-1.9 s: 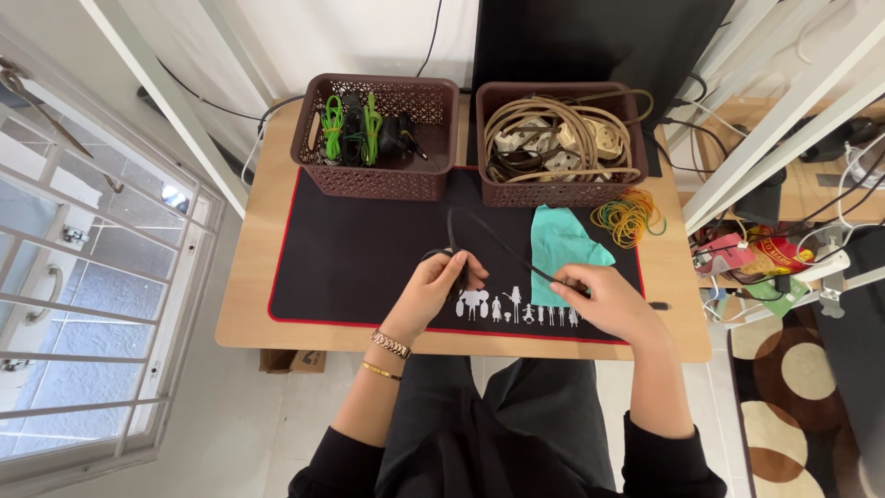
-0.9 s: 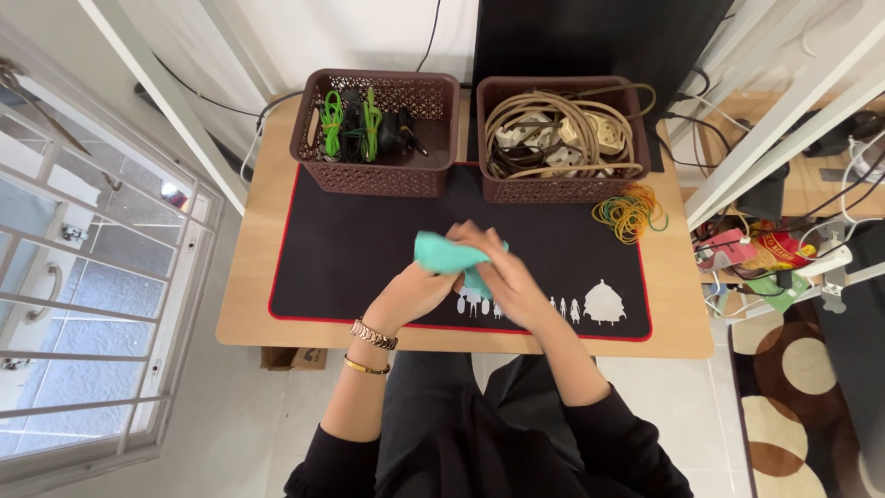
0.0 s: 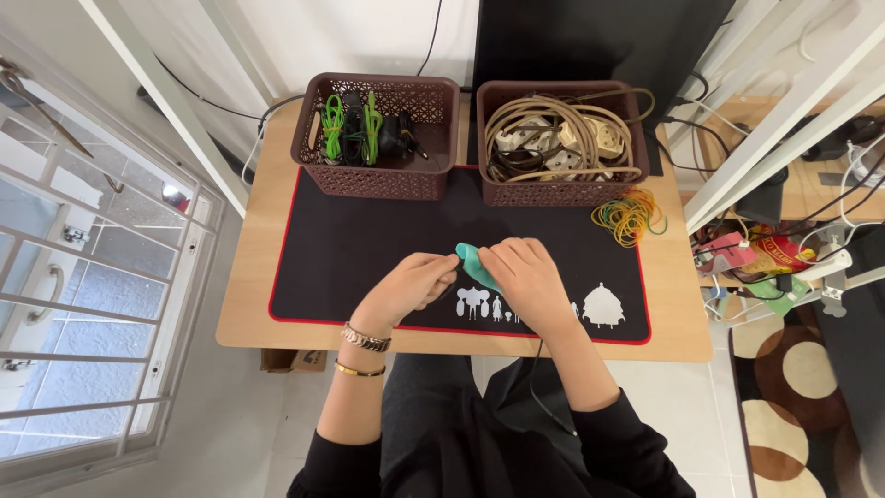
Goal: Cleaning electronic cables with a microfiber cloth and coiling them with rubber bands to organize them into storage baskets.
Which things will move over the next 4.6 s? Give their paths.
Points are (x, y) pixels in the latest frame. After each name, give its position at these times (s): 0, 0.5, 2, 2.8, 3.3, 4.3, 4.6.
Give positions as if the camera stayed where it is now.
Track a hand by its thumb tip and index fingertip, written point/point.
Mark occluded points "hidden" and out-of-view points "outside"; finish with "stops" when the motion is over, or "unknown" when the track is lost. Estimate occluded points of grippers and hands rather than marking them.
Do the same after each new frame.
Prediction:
black cable: (536, 357) (452, 239) (487, 224) (495, 234) (485, 243) (457, 216) (462, 210)
teal microfiber cloth: (476, 264) (525, 258) (552, 235) (539, 233) (547, 232) (492, 246) (469, 290)
left hand: (452, 256)/(433, 281) (412, 245)/(395, 267) (446, 225)/(446, 238) (475, 236)/(481, 250) (448, 250)/(454, 264) (456, 213)/(467, 218) (461, 218)/(470, 219)
right hand: (489, 273)/(482, 252) (533, 254)/(530, 240) (565, 233)/(562, 220) (554, 237)/(547, 220) (560, 235)/(556, 219) (527, 236)/(512, 226) (470, 264)/(460, 262)

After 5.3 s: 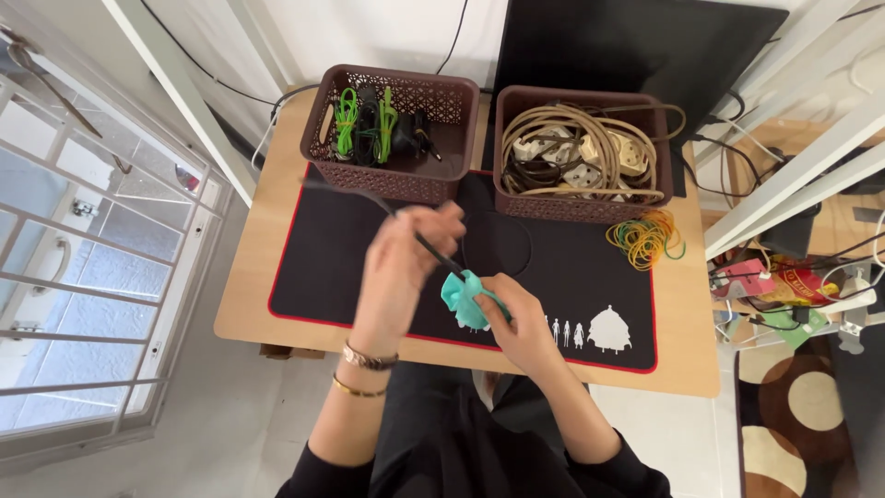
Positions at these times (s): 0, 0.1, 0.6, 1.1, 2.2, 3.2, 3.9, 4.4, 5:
black cable: (442, 259) (444, 255) (445, 259) (459, 259) (438, 265) (418, 274) (409, 259) (395, 261) (388, 251)
teal microfiber cloth: (466, 299) (471, 299) (490, 291) (505, 280) (513, 271) (502, 267) (519, 266) (521, 270) (520, 257)
left hand: (407, 221)/(432, 223) (439, 241)/(469, 247) (383, 221)/(410, 215) (417, 231)/(444, 234) (420, 229)/(444, 236) (470, 248)/(489, 256) (454, 240)/(474, 247) (436, 241)/(458, 248) (419, 221)/(452, 215)
right hand: (477, 297)/(473, 288) (482, 295)/(480, 286) (502, 297)/(501, 286) (518, 293)/(520, 278) (522, 291)/(520, 277) (514, 284)/(514, 270) (534, 284)/(534, 267) (538, 290)/(537, 272) (536, 274)/(538, 257)

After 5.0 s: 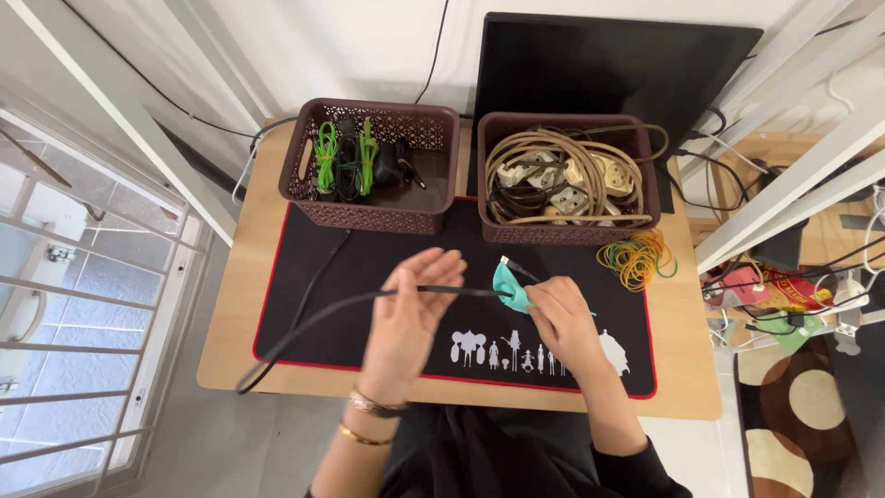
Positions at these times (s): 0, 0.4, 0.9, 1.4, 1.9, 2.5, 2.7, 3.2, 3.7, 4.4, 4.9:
black cable: (373, 295) (360, 272) (355, 262) (360, 261) (366, 266) (368, 266) (363, 265) (400, 300) (447, 339) (450, 386) (433, 380)
teal microfiber cloth: (510, 288) (543, 283) (570, 299) (570, 310) (602, 307) (608, 330) (634, 335) (604, 332) stops
left hand: (403, 264)/(437, 255) (405, 247)/(419, 284) (327, 232)/(338, 277) (327, 230)/(342, 276) (342, 239)/(360, 283) (339, 238)/(360, 285) (330, 239)/(343, 290) (454, 287)/(454, 325) (338, 303)/(354, 320) (385, 302)/(407, 313) (402, 274)/(432, 272)
right hand: (527, 307)/(528, 290) (557, 306)/(558, 291) (585, 319)/(583, 303) (582, 313)/(581, 303) (628, 289)/(615, 287) (648, 313)/(627, 307) (667, 325)/(653, 315) (538, 335)/(563, 292) (589, 357)/(590, 346) (479, 356)/(473, 307) (441, 382)/(440, 347)

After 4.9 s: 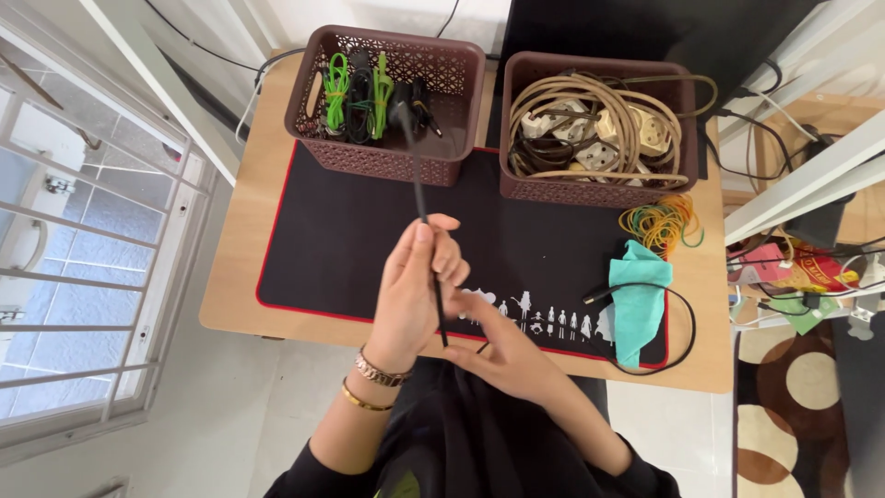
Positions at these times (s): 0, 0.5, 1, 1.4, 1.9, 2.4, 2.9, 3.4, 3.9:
black cable: (445, 339) (475, 333) (528, 270) (501, 273) (467, 292) (474, 293) (462, 355) (462, 331) (502, 244)
left hand: (418, 226)/(451, 225) (297, 181)/(330, 177) (476, 332)/(488, 372) (443, 269)/(465, 239) (378, 209)/(387, 171) (364, 208)/(376, 156) (368, 190)/(388, 204) (471, 217)/(486, 259) (473, 226)/(479, 264)
right hand: (452, 341)/(452, 305) (513, 366)/(496, 347) (568, 280)/(532, 231) (532, 295)/(530, 283) (507, 341)/(480, 298) (498, 327)/(481, 294) (486, 370)/(477, 360) (471, 364)/(466, 338) (521, 262)/(510, 265)

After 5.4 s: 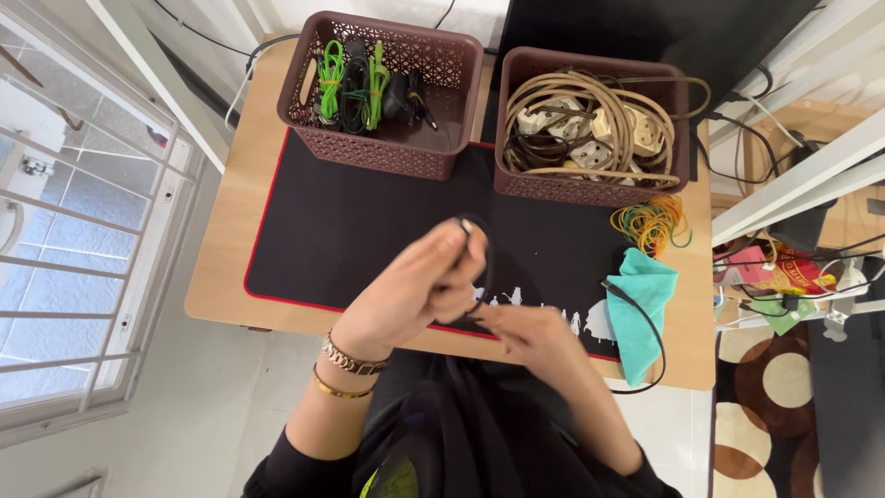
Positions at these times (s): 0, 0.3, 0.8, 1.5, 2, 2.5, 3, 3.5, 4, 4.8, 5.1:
black cable: (484, 290) (508, 284) (482, 291) (514, 287) (464, 245) (447, 274) (443, 266) (481, 276) (483, 282) (486, 292) (497, 294)
teal microfiber cloth: (639, 307) (639, 307) (639, 307) (639, 307) (639, 307) (639, 307) (639, 307) (639, 307) (639, 307) (585, 294) (585, 278)
left hand: (444, 224)/(460, 249) (493, 300)/(495, 331) (465, 295)/(469, 320) (459, 315)/(461, 339) (443, 233)/(470, 239) (430, 220)/(460, 230) (399, 204)/(415, 230) (470, 272)/(470, 305) (482, 306)/(467, 336) (470, 299)/(468, 335) (484, 312)/(479, 348)
right hand: (496, 332)/(478, 307) (537, 297)/(515, 260) (562, 309)/(549, 279) (612, 263)/(596, 232) (520, 312)/(518, 289) (467, 321)/(464, 291) (481, 324)/(470, 297) (517, 285)/(505, 256) (522, 268)/(509, 229) (587, 245)/(574, 214) (592, 241)/(582, 210)

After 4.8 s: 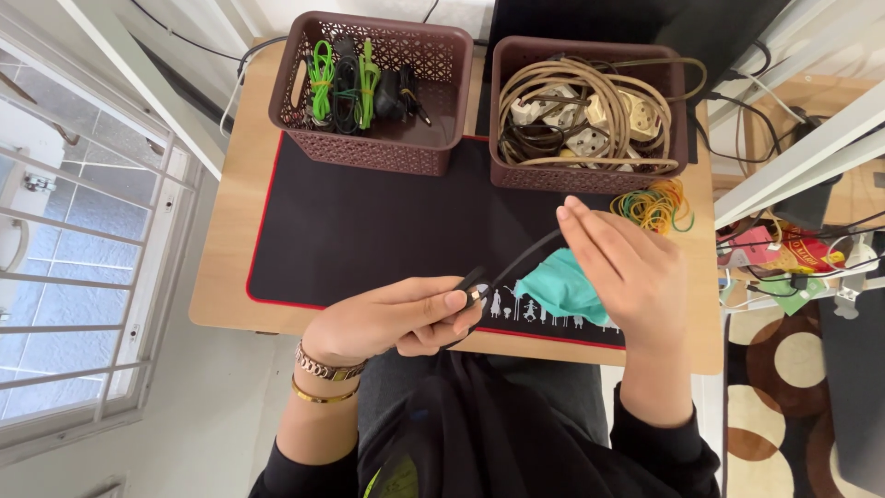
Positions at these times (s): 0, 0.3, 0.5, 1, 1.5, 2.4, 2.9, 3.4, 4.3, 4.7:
black cable: (477, 288) (488, 289) (489, 289) (483, 295) (468, 240) (455, 233) (498, 283) (504, 297) (478, 283) (497, 302)
teal microfiber cloth: (564, 286) (565, 270) (573, 262) (589, 264) (598, 247) stops
left hand: (461, 295)/(461, 332) (475, 307)/(472, 344) (476, 311)/(478, 347) (469, 308)/(465, 343) (487, 267)/(494, 285) (448, 208)/(469, 230) (470, 237)/(473, 274) (504, 284)/(491, 316) (490, 258)/(490, 260) (503, 280)/(500, 282)
right hand: (578, 235)/(562, 205) (582, 231)/(571, 200) (587, 238)/(576, 200) (595, 258)/(578, 224) (556, 252)/(556, 238) (481, 304)/(483, 276) (530, 314)/(517, 302) (539, 301)/(522, 269) (505, 291)/(486, 244) (512, 298)/(506, 244)

